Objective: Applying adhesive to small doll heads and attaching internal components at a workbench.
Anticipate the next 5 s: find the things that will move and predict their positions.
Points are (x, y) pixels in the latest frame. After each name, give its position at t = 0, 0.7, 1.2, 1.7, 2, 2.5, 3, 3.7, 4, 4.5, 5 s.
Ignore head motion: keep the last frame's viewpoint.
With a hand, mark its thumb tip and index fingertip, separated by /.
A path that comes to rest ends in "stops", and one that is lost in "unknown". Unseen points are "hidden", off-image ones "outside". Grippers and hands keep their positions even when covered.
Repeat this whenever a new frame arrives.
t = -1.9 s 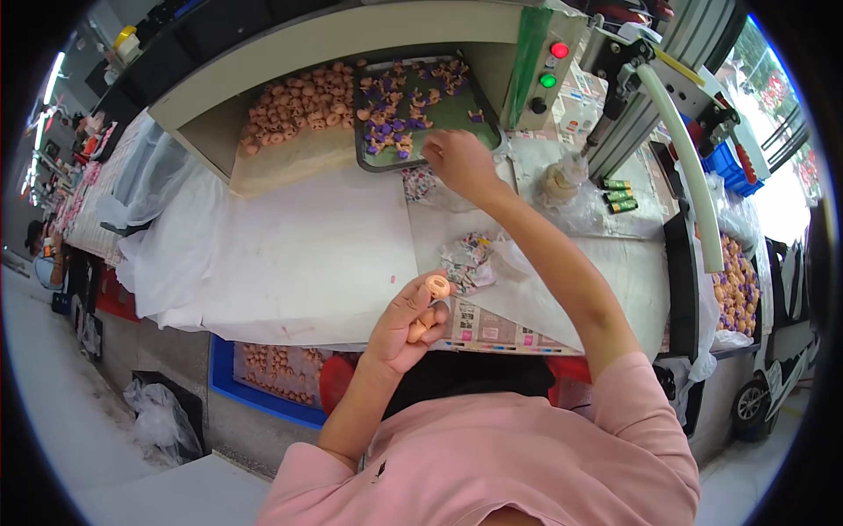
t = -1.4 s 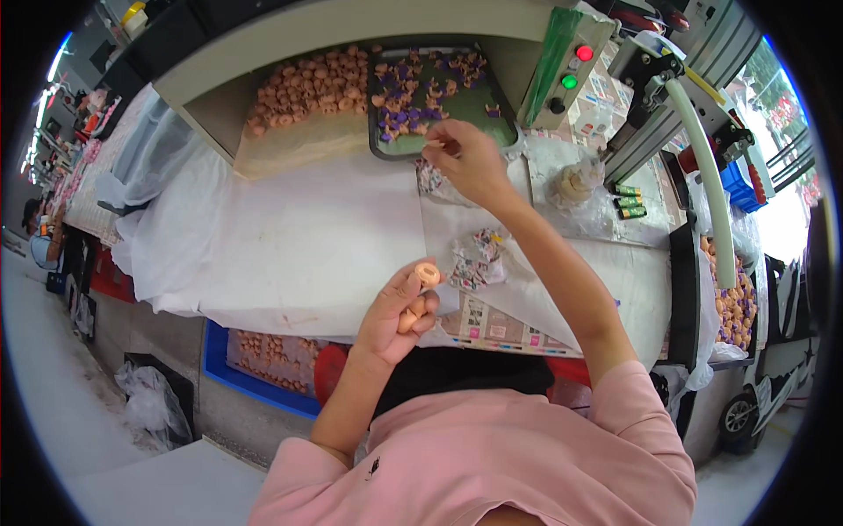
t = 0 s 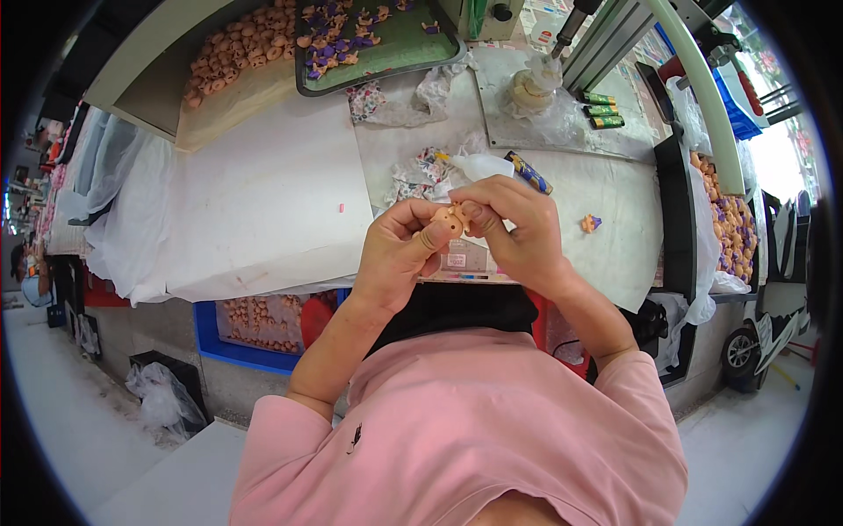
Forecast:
white glue bottle with yellow nozzle: (485, 167) (485, 167) (485, 167) (485, 167) (485, 167) (485, 167) (485, 167) (483, 177) (480, 185) (517, 210) (506, 214)
white press lever: (711, 88) hidden hidden hidden hidden outside (768, 88) (698, 71) stops
peach doll head: (448, 224) (433, 204) (437, 187) (520, 100) (560, 89) (570, 99) hidden hidden hidden hidden hidden
peach doll head: hidden (418, 240) (423, 226) hidden hidden hidden hidden (390, 167) (407, 201) (431, 198) (435, 198)
peach doll head: hidden (404, 257) (410, 243) hidden hidden hidden hidden (367, 225) (386, 256) (409, 245) (409, 244)
small purple doll body: (466, 218) (436, 183) (435, 163) (512, 80) (557, 76) (573, 87) hidden hidden hidden hidden hidden
left hand: (445, 221)/(445, 217) (415, 205)/(427, 198) (426, 187)/(440, 177) (529, 101)/(518, 98) (565, 92)/(554, 77) (564, 102)/(557, 80) (519, 110)/(521, 89) (381, 164)/(399, 146) (388, 200)/(413, 185) (415, 196)/(433, 183) (418, 200)/(433, 186)

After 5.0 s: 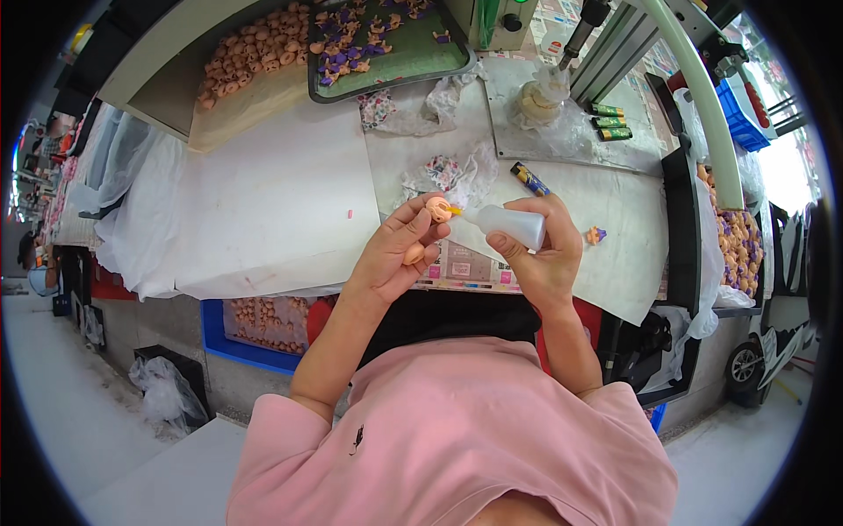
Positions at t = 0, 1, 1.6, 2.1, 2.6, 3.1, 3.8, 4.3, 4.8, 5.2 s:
white glue bottle with yellow nozzle: (510, 225) (520, 240) (479, 202) (476, 188) stops
peach doll head: (439, 209) (444, 216) (411, 210) (338, 198) (320, 190) (392, 198) (432, 237) (417, 202) (390, 211) (440, 207)
peach doll head: (412, 254) (416, 260) (386, 258) (325, 248) (307, 240) (367, 243) (379, 245) (388, 247) (368, 254) (410, 248)
small purple doll body: hidden hidden hidden hidden (364, 38) (411, 191) (451, 234) (426, 184) (396, 192) (448, 188)
left hand: (422, 211)/(437, 197) (437, 228)/(439, 200) (395, 216)/(410, 195) (315, 200)/(343, 185) (299, 195)/(322, 175) (374, 203)/(393, 182) (423, 235)/(427, 224) (406, 202)/(416, 197) (384, 210)/(390, 201) (430, 206)/(435, 194)
right hand: (485, 238)/(509, 211) (499, 246)/(523, 225) (479, 204)/(503, 187) (389, 53)/(389, 42) (349, 50)/(353, 42) (413, 201)/(403, 179) (452, 246)/(443, 224) unknown

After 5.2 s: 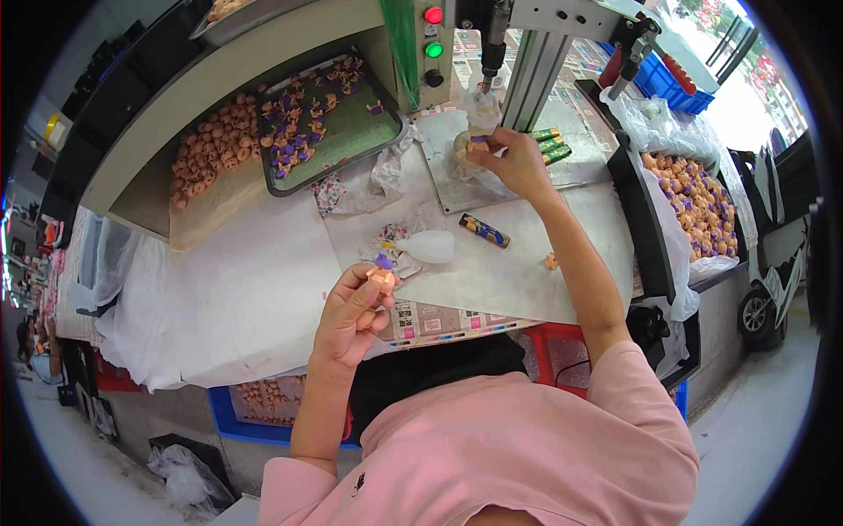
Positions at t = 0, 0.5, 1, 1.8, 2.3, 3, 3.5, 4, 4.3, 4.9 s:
white glue bottle with yellow nozzle: (429, 246) (429, 246) (429, 246) (429, 246) (429, 246) (470, 251) (479, 261) (470, 273) (470, 269) (479, 280)
white press lever: hidden hidden hidden (578, 8) (597, 108) stops
peach doll head: (478, 150) (572, 189) hidden hidden hidden hidden hidden hidden hidden hidden
peach doll head: (381, 280) (401, 258) (474, 154) (479, 152) hidden hidden hidden hidden hidden hidden
peach doll head: (364, 320) (383, 297) hidden hidden (399, 211) (376, 280) (398, 277) (400, 285) stops
small purple doll body: (479, 139) (578, 176) hidden hidden hidden hidden hidden hidden hidden hidden
small purple doll body: (383, 263) (396, 243) (468, 140) hidden hidden hidden hidden hidden hidden hidden
left hand: (371, 282)/(375, 270) (395, 259)/(397, 241) (479, 157)/(470, 152) (484, 160)/(471, 140) (394, 194)/(400, 179) (364, 284)/(371, 260) (391, 284)/(392, 263) (393, 292)/(393, 269) (394, 290)/(394, 269) (405, 300)/(395, 276)
right hand: (473, 157)/(478, 142) (573, 196)/(577, 167) (680, 200)/(691, 180) unknown

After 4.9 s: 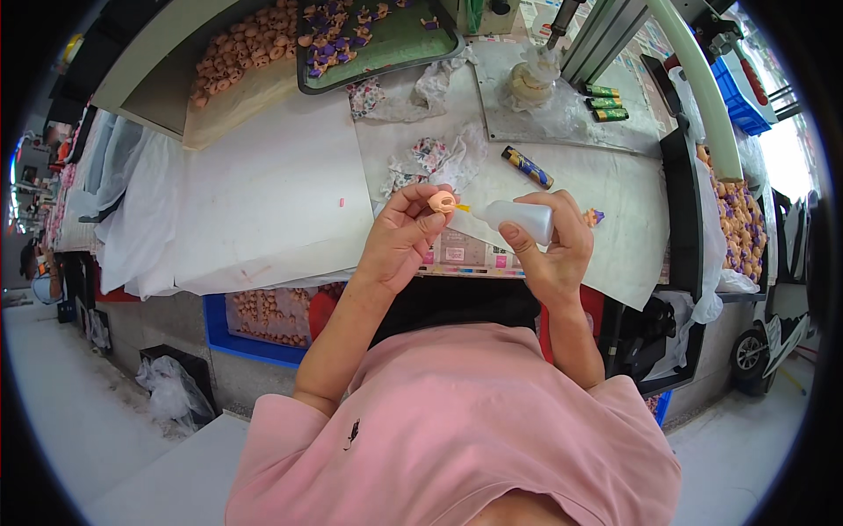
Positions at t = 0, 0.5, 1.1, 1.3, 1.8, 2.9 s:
white glue bottle with yellow nozzle: (519, 221) (522, 219) (525, 221) (524, 221) (483, 172) hidden
peach doll head: (443, 203) (443, 203) (444, 204) (436, 203) (419, 200) (336, 170)
right hand: (501, 226)/(522, 205) (505, 224)/(524, 206) (508, 223)/(530, 207) (508, 225)/(528, 210) (485, 180)/(501, 163) (364, 113)/(352, 96)

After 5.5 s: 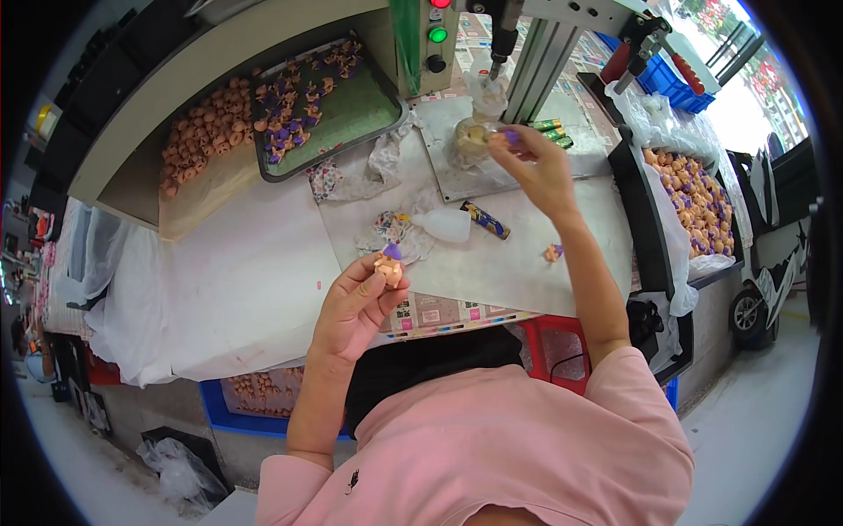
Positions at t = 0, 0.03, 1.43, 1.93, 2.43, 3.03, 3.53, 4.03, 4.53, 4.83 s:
white press lever: hidden hidden outside (609, 142) (612, 81) stops
peach doll head: (387, 271) (386, 269) (519, 150) hidden hidden hidden hidden hidden hidden hidden
small purple doll body: (391, 251) (390, 249) (516, 142) hidden hidden hidden hidden hidden hidden hidden
left hand: (377, 275)/(386, 256) (376, 274)/(386, 254) (516, 161)/(509, 141) (464, 167)/(463, 145) (291, 163)/(269, 145) (297, 133)/(283, 108) (245, 121)/(240, 113) (207, 96)/(190, 92) (213, 105)/(205, 96) (205, 108)/(198, 107)
right hand: (498, 151)/(505, 130) (508, 151)/(513, 132) outside (627, 157)/(642, 127) (543, 211)/(538, 197) (470, 248)/(461, 238) (468, 258)/(462, 248) (434, 226)/(423, 216) (423, 222)/(414, 210) (454, 234)/(445, 224)

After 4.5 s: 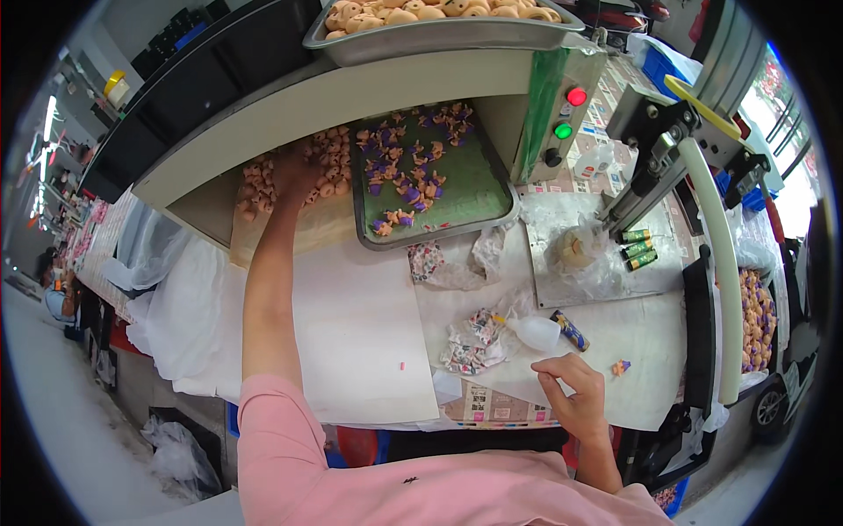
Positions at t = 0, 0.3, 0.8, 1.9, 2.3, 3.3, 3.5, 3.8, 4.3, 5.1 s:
white glue bottle with yellow nozzle: (536, 333) (536, 333) (536, 333) (533, 341) (563, 370) (583, 412) (576, 412) (575, 412) (578, 412) (573, 419)
peach doll head: hidden hidden hidden (429, 399) (482, 407) (522, 423) (525, 422) stops
peach doll head: hidden hidden hidden (437, 415) (486, 429) (511, 440) (509, 439) stops
left hand: (317, 155)/(309, 141) (309, 157)/(300, 151) (299, 183)/(290, 170) (438, 399)/(438, 386) (491, 412)/(495, 396) (516, 429)/(520, 408) (518, 427)/(522, 407) (522, 427)/(524, 408) (521, 428)/(524, 410) (526, 435)/(524, 414)
right hand: (545, 376)/(541, 367) (567, 390)/(563, 383) (569, 415)/(566, 409) (543, 387)/(553, 367) (558, 420)/(571, 402) (572, 456)/(589, 433) stops

